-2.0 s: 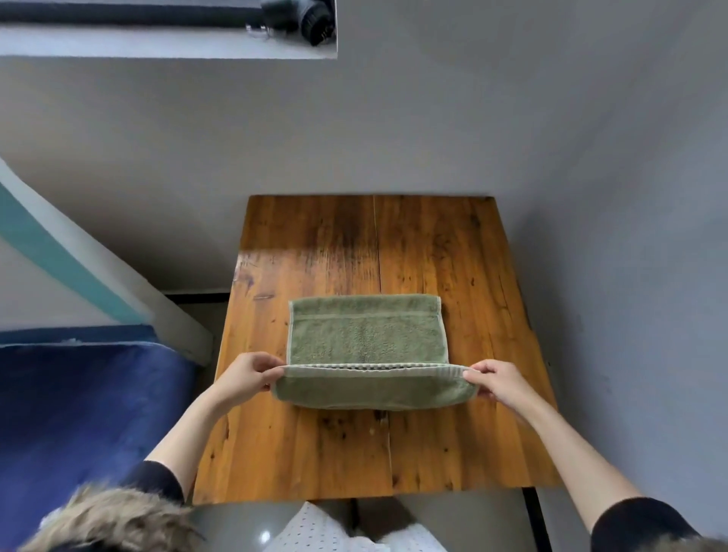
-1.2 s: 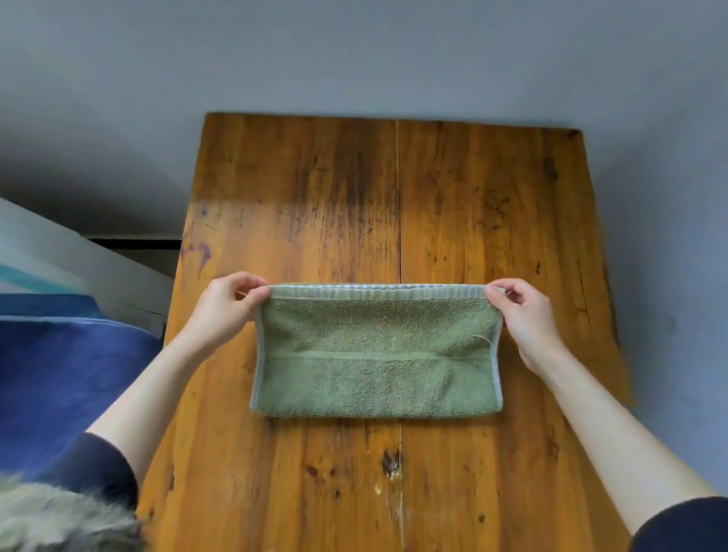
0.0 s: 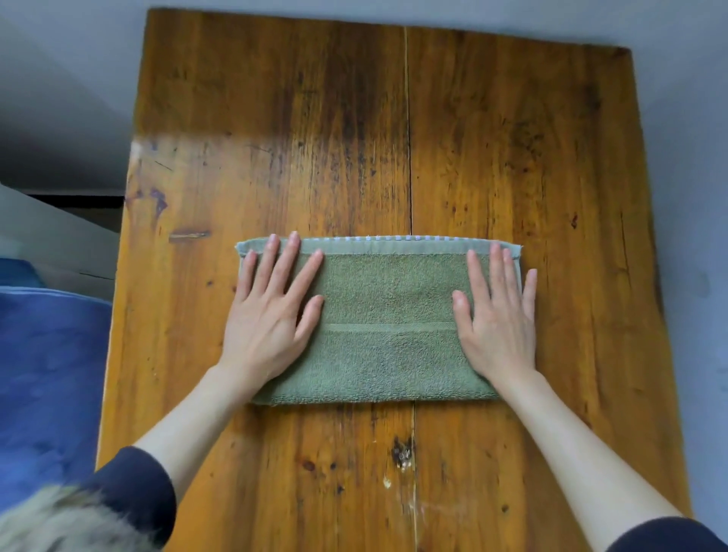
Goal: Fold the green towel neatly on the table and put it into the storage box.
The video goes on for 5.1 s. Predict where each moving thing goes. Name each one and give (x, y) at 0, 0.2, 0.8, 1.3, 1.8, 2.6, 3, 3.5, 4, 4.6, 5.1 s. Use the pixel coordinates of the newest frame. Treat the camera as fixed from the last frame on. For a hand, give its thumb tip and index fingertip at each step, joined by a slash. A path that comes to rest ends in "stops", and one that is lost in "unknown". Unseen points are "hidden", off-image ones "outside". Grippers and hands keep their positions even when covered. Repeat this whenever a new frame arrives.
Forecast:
green towel: (382, 321) (382, 321) (382, 321) (376, 318) (340, 306) (412, 319) (424, 320) (427, 321) (425, 318) stops
left hand: (317, 294)/(314, 250) (278, 322)/(271, 281) (245, 326)/(225, 323) (235, 309)/(224, 310) (203, 260)/(204, 258) (449, 312)/(439, 302) (483, 329)/(475, 314) (412, 339)/(398, 287) (418, 345)/(411, 295) (431, 352)/(418, 301) (412, 309)/(418, 267)
right hand: (459, 290)/(475, 247) (419, 329)/(433, 284) (366, 334)/(382, 289) (342, 345)/(357, 295) (334, 318)/(357, 265) (490, 379)/(473, 364) (495, 375)/(471, 376) (491, 315)/(486, 324) (490, 290)/(485, 298) (472, 339)/(490, 317) (486, 337)/(505, 303)

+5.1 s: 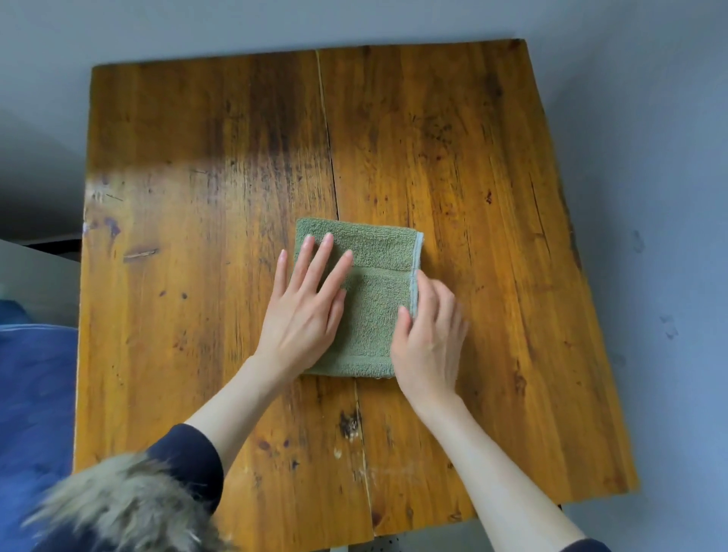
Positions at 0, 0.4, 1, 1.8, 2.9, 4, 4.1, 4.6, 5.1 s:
green towel: (357, 298) (357, 298) (357, 298) (352, 308) outside outside outside outside outside
left hand: (339, 291)/(344, 255) (348, 280)/(346, 238) (318, 283)/(322, 246) (310, 303)/(299, 279) outside outside outside outside outside
right hand: (406, 307)/(419, 275) (372, 272)/(386, 235) (384, 282)/(393, 245) (394, 297)/(397, 303) (51, 496)/(36, 477) outside outside outside outside

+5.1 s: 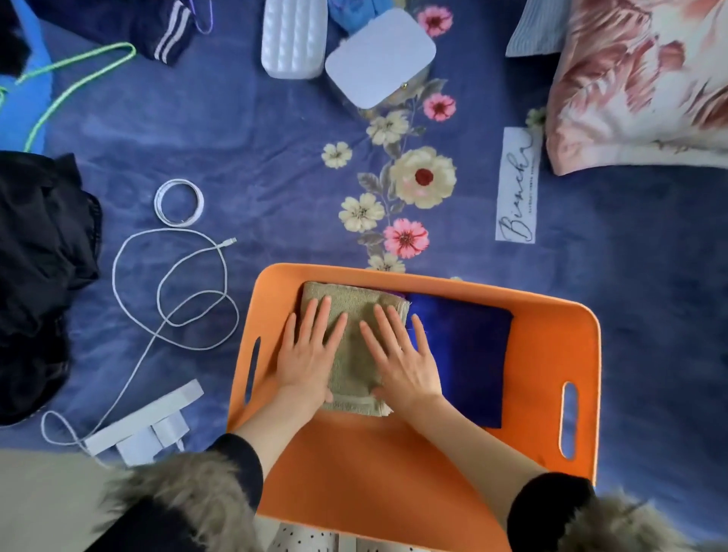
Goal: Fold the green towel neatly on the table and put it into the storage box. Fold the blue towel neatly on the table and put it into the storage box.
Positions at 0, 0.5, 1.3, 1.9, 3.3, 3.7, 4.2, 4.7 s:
green towel: (351, 348) (332, 359) stops
left hand: (335, 390)/(342, 306) (347, 385)/(346, 314) (437, 548)/(481, 491) unknown
right hand: (371, 383)/(363, 317) (365, 376)/(369, 316) outside unknown

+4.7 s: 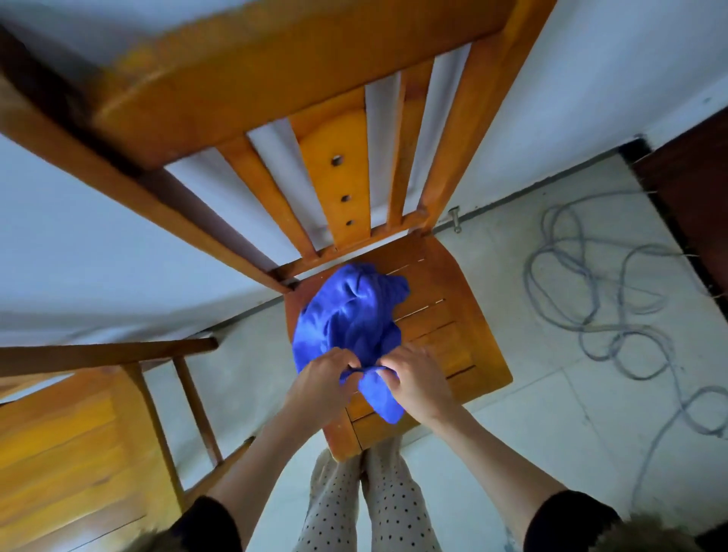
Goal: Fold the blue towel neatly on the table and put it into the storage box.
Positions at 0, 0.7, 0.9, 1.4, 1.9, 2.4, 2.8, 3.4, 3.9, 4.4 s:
blue towel: (350, 326) (289, 311) (192, 385) hidden hidden hidden hidden hidden hidden hidden
left hand: (356, 367)/(359, 362) outside unknown
right hand: (380, 364)/(377, 361) (358, 166)/(345, 165) unknown

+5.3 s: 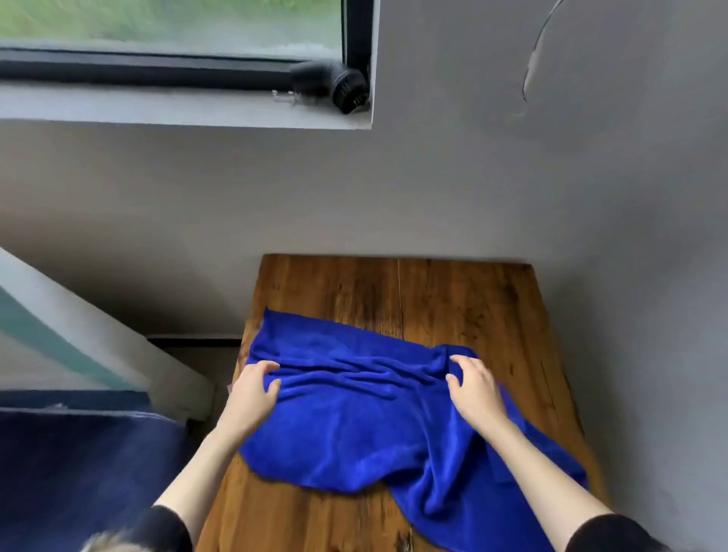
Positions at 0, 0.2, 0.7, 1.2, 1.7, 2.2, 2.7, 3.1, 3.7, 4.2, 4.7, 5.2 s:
blue towel: (392, 421) (397, 406) (386, 439) (379, 453) (370, 457) (375, 462) (375, 455) (376, 449) (400, 451) (412, 441) stops
left hand: (275, 379)/(275, 365) (300, 434)/(291, 404) (267, 514)/(273, 493) (225, 494)/(221, 490) (202, 486)/(193, 513) (204, 506)/(197, 483) (297, 548)/(295, 476) (374, 499)/(368, 451) (477, 436)/(470, 412) (507, 406)/(506, 377) (519, 449)/(513, 421) (537, 493)/(534, 458)
right hand: (452, 374)/(453, 356) (395, 419)/(394, 396) (390, 518)/(387, 488) (374, 544)/(382, 507) outside/(368, 515) (374, 540)/(377, 514) (456, 535)/(465, 508) (502, 525)/(500, 495) (549, 434)/(549, 430) (539, 401)/(544, 385) (546, 469)/(552, 440) (601, 488)/(597, 482)

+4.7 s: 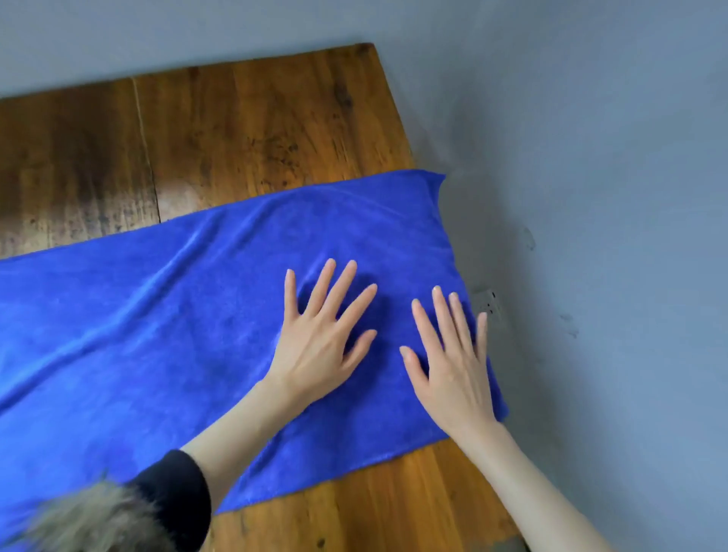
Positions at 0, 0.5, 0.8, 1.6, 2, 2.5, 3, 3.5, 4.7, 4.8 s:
blue towel: (199, 359) (199, 359) (207, 364) (215, 365) (210, 373) (199, 374) (90, 403) (49, 415) (165, 460) (169, 457)
left hand: (368, 329)/(363, 290) (398, 379)/(398, 332) (404, 386)/(403, 338) (358, 339)/(379, 347) (369, 364)/(372, 366) (368, 358)/(366, 369) outside outside outside outside
right hand: (409, 345)/(421, 301) (487, 347)/(488, 336) (497, 362)/(474, 382) (436, 350)/(419, 360) (462, 223)/(465, 228) (442, 194)/(433, 205) (93, 150)/(79, 166) outside (268, 405)/(316, 427) (278, 375)/(314, 389)

